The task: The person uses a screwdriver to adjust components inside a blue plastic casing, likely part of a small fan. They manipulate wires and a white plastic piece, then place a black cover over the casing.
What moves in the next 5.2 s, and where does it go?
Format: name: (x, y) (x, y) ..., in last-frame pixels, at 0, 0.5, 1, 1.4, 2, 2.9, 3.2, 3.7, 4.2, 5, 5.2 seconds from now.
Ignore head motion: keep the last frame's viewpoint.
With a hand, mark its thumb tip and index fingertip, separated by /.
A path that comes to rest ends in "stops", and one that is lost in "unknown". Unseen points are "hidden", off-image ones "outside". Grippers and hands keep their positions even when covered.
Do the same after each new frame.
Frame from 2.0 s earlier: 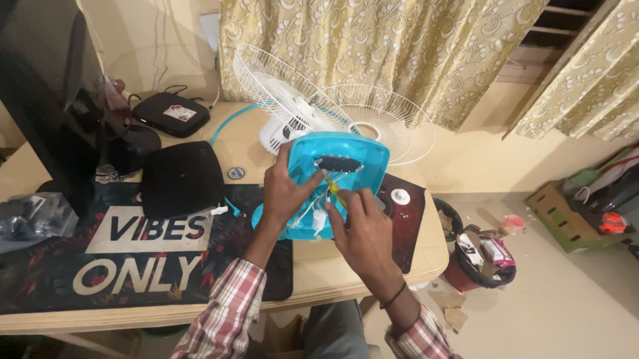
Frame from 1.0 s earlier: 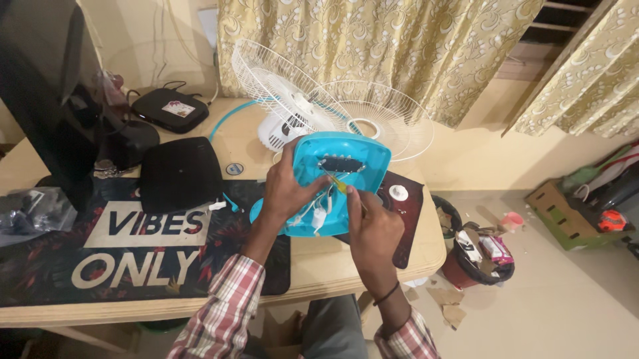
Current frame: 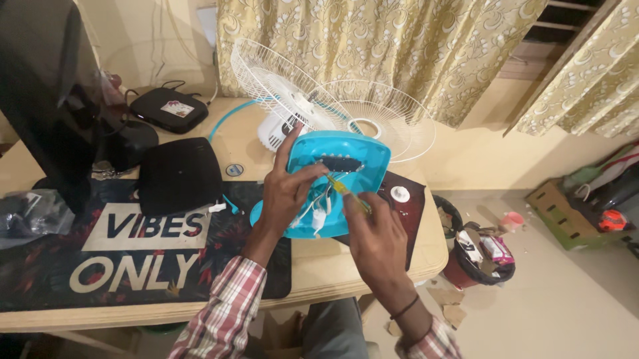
yellow-handled screwdriver: (342, 188) (340, 188) (337, 189) (340, 193) (339, 190) (339, 192) (337, 190) (343, 195) (342, 185) (340, 175) (341, 179)
left hand: (319, 173)/(324, 167) (330, 179)/(277, 125) (329, 169)/(307, 132) (329, 168)/(306, 135) (331, 166)/(307, 133) (332, 171)/(309, 139) (331, 171)/(308, 138) (332, 172)/(309, 139) (331, 166)/(306, 134) (331, 160)/(306, 128) (336, 164)/(314, 133)
right hand: (348, 214)/(349, 191) (357, 215)/(348, 191) (339, 200)/(349, 195) (340, 205)/(348, 198) (339, 201)/(348, 204) (336, 203)/(346, 198) (340, 194)/(351, 207) (339, 202)/(353, 189) (351, 212)/(349, 179) (358, 201)/(351, 172) (350, 201)/(352, 180)

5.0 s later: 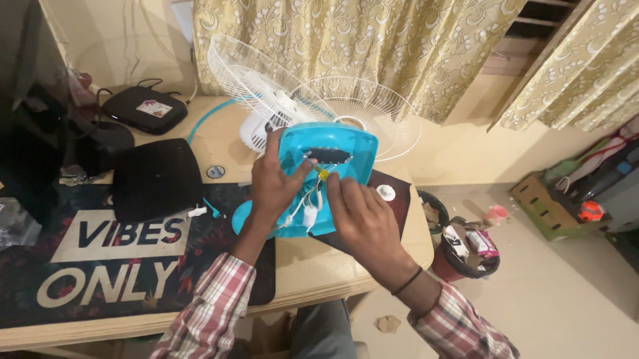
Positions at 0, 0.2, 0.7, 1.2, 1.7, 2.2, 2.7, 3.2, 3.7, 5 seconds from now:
yellow-handled screwdriver: (323, 175) (325, 179) (335, 180) (335, 186) (328, 183) (332, 184) (336, 187) (324, 182) (325, 184) (329, 185)
left hand: (315, 160)/(289, 127) (321, 164)/(297, 132) (315, 166)/(294, 134) (315, 167)/(294, 136) (317, 166)/(293, 135) (319, 169)/(298, 138) (317, 166)/(291, 134) (314, 165)/(290, 133) (317, 167)/(294, 136) (311, 167)/(285, 133)
right hand: (343, 201)/(335, 172) (335, 201)/(336, 180) (346, 179)/(347, 173) (341, 202)/(347, 186) (339, 203)/(338, 179) (337, 192)/(349, 205) (336, 202)/(346, 186) (345, 210)/(336, 178) (328, 195)/(336, 200) (341, 202)/(338, 184)

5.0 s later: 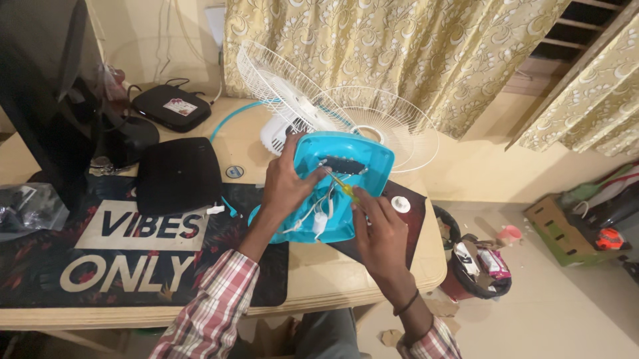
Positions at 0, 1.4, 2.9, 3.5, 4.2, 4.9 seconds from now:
right hand: (357, 206)/(355, 188) (340, 211)/(343, 191) (354, 207)/(355, 187) (355, 200)/(354, 179) (343, 193)/(351, 201) (360, 209)/(362, 197)

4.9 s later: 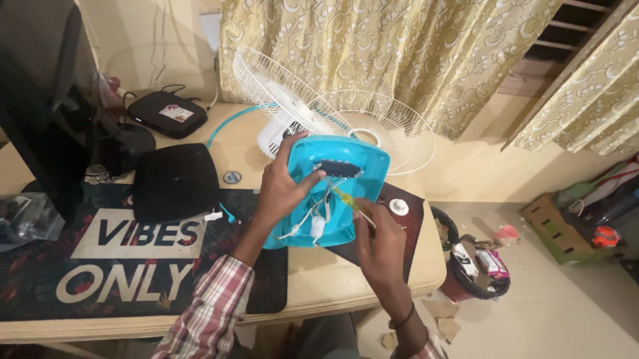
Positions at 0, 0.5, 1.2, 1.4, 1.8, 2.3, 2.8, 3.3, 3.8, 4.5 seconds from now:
yellow-handled screwdriver: (347, 199) (347, 196) (342, 198) (341, 198) (339, 198) (332, 194) (339, 193) (341, 199) (341, 200) (341, 186)
left hand: (324, 175)/(306, 135) (325, 178)/(307, 144) (324, 177)/(307, 142) (325, 177)/(307, 145) (325, 177)/(307, 145) (326, 176)/(308, 144) (331, 180)/(313, 150) (329, 176)/(308, 145) stops
right hand: (357, 213)/(358, 200) (354, 217)/(355, 199) (349, 216)/(352, 200) (348, 217)/(349, 200) (347, 215)/(349, 200) (337, 211)/(341, 191) (344, 199)/(349, 205) (353, 205)/(347, 204) (351, 219)/(348, 198) (365, 216)/(349, 183)

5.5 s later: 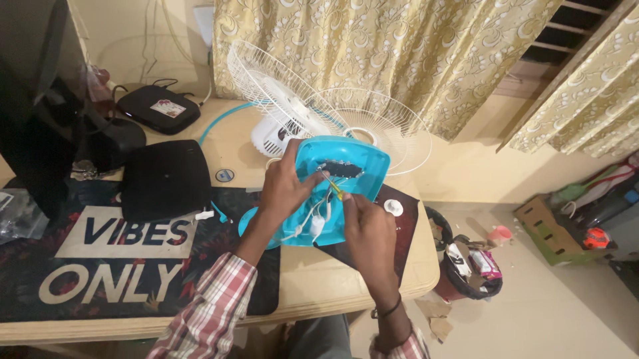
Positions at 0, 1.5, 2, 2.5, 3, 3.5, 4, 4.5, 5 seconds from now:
yellow-handled screwdriver: (340, 194) (342, 182) (347, 183) (341, 185) (340, 184) (335, 181) (330, 179) (341, 183) (349, 186)
right hand: (346, 196)/(346, 206) (365, 213)/(350, 181) (362, 208)/(354, 182) (356, 207)/(349, 183) (358, 209)/(348, 182) (357, 213)/(342, 179) (348, 203)/(342, 178) (346, 185)/(349, 193) (358, 208)/(358, 184)

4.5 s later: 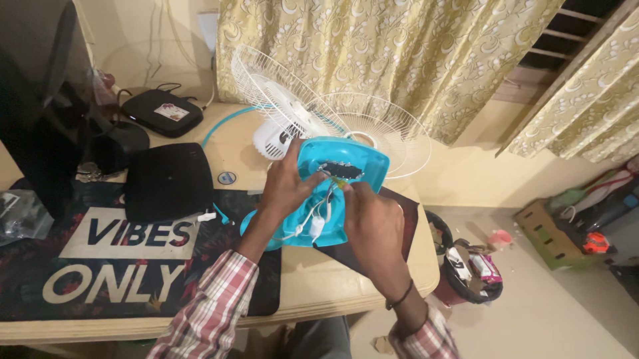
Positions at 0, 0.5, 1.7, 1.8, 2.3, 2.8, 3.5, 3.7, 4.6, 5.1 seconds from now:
right hand: (348, 188)/(351, 196) (359, 211)/(359, 187) (370, 214)/(350, 176) (369, 214)/(349, 176) (367, 215)/(349, 179) (334, 228)/(338, 182) (346, 195)/(347, 191) (355, 196)/(353, 193) (350, 208)/(349, 191) (340, 204)/(343, 186)

